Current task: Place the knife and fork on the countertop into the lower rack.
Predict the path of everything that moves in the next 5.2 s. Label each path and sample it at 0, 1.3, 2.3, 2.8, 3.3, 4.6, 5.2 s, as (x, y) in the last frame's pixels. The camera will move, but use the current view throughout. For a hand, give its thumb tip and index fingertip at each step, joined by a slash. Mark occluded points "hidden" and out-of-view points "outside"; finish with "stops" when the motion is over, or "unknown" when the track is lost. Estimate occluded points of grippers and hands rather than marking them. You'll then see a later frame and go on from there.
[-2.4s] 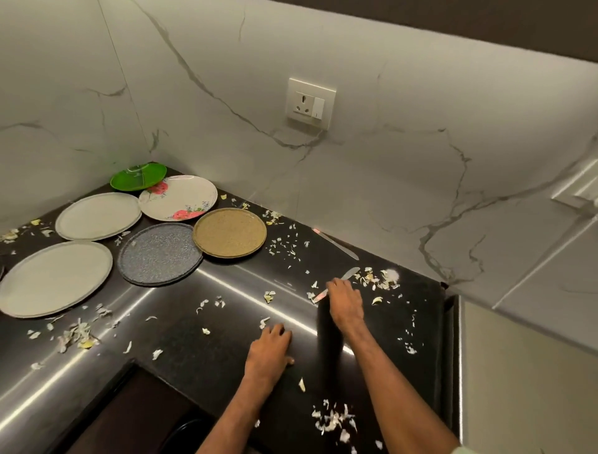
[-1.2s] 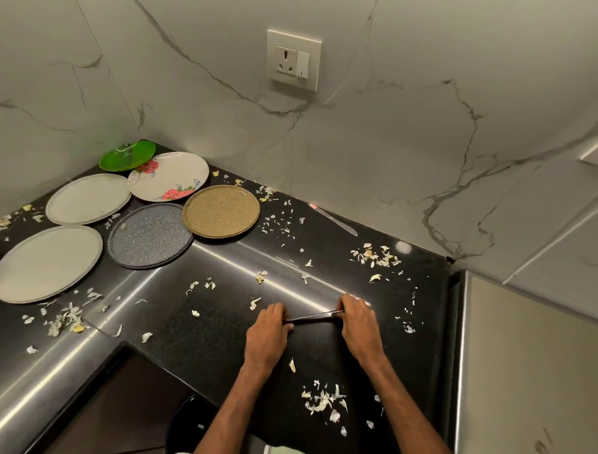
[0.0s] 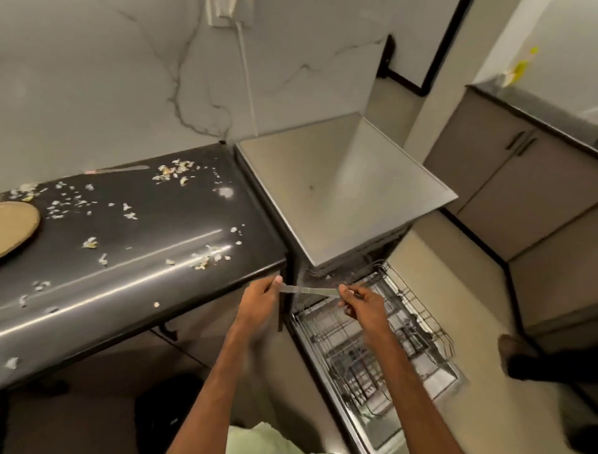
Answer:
steel table knife: (311, 291) (517, 366) (429, 336) (416, 332) (414, 333) hidden hidden
left hand: (279, 278)/(277, 297) (448, 386)/(452, 381) (398, 359)/(399, 355) (392, 350)/(392, 348) (391, 355)/(388, 352) (271, 334)/(261, 318) (144, 284)/(137, 257)
right hand: (341, 290)/(339, 291) (502, 375)/(499, 371) (426, 338)/(425, 336) (417, 336)/(417, 336) (416, 340)/(413, 336) (292, 327)/(288, 324) (169, 221)/(163, 214)

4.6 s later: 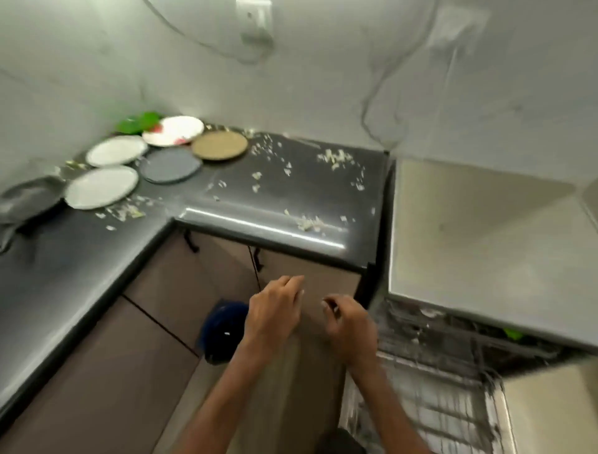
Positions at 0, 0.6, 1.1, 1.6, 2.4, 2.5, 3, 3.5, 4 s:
steel table knife: (301, 140) (301, 140) (298, 135) (295, 153) (297, 174) (291, 182) (324, 257) outside outside
left hand: (302, 288)/(304, 274) (263, 213)/(272, 195) (277, 210)/(281, 186) (277, 209)/(280, 185) (273, 198)/(268, 188) (276, 184)/(274, 178) (326, 243)/(325, 243) (384, 427)/(383, 431) outside
right hand: (324, 305)/(323, 301) (304, 184)/(305, 178) (308, 149)/(313, 138) (305, 162)/(308, 157) (309, 193)/(308, 191) (304, 200)/(302, 199) (332, 279)/(320, 288) outside outside

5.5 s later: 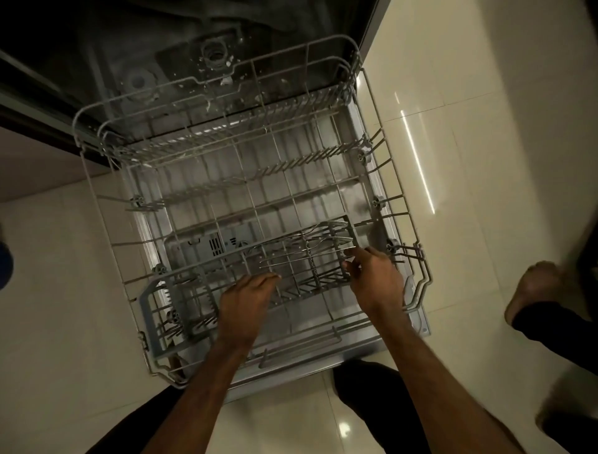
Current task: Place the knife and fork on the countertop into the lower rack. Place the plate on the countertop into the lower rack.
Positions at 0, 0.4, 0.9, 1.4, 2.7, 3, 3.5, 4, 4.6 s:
left hand: (265, 301)/(278, 281) (263, 304)/(275, 285) (42, 402)/(92, 355) unknown
right hand: (345, 263)/(346, 251) (356, 272)/(360, 250) (221, 360)/(212, 262) unknown

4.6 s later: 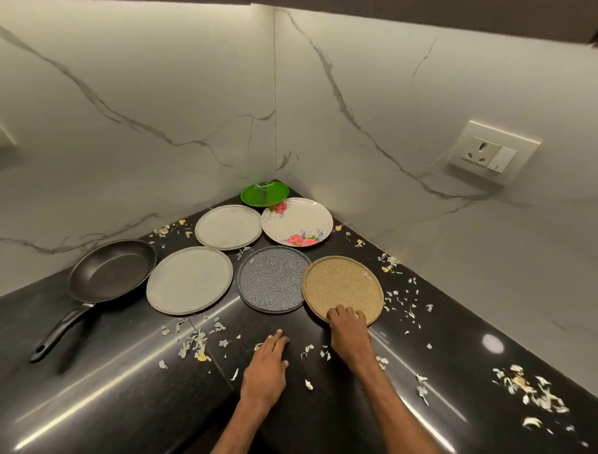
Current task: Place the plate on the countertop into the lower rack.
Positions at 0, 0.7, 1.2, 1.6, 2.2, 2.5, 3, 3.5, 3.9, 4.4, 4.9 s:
tan speckled plate: (343, 291) (336, 312) (339, 290) (392, 377) outside hidden outside outside outside outside outside
left hand: (287, 358)/(287, 331) (315, 320)/(300, 315) (305, 298)/(298, 287) (347, 378)/(338, 354) outside outside outside outside outside outside outside
right hand: (341, 330)/(332, 321) (353, 334)/(364, 324) (377, 317)/(386, 320) (446, 418)/(437, 407) unknown

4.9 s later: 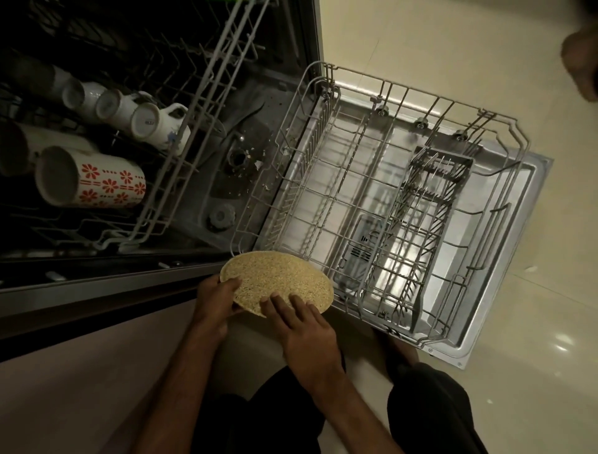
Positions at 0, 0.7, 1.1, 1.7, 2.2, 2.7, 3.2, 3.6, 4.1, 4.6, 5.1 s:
tan speckled plate: (277, 284) (280, 283) (284, 275) (277, 271) (277, 269) (278, 265) (273, 275) (271, 267) (270, 276) (274, 275) (281, 274)
left hand: (241, 279)/(243, 274) (245, 279)/(246, 274) (252, 269)/(253, 267) (248, 273)/(248, 270) (244, 262)/(248, 263) (238, 254)/(245, 258) (223, 274)/(231, 274) (222, 263)/(231, 262) (218, 269)/(228, 272) (223, 264)/(233, 269) (232, 261)/(244, 260)
right hand: (284, 332)/(265, 309) (282, 324)/(267, 306) (286, 330)/(273, 298) (280, 306)/(269, 283) (288, 293)/(279, 269) (296, 283)/(298, 260) (302, 301)/(285, 280) (294, 301)/(278, 276) (278, 305)/(268, 286) (285, 307)/(273, 285) (303, 308)/(285, 282)

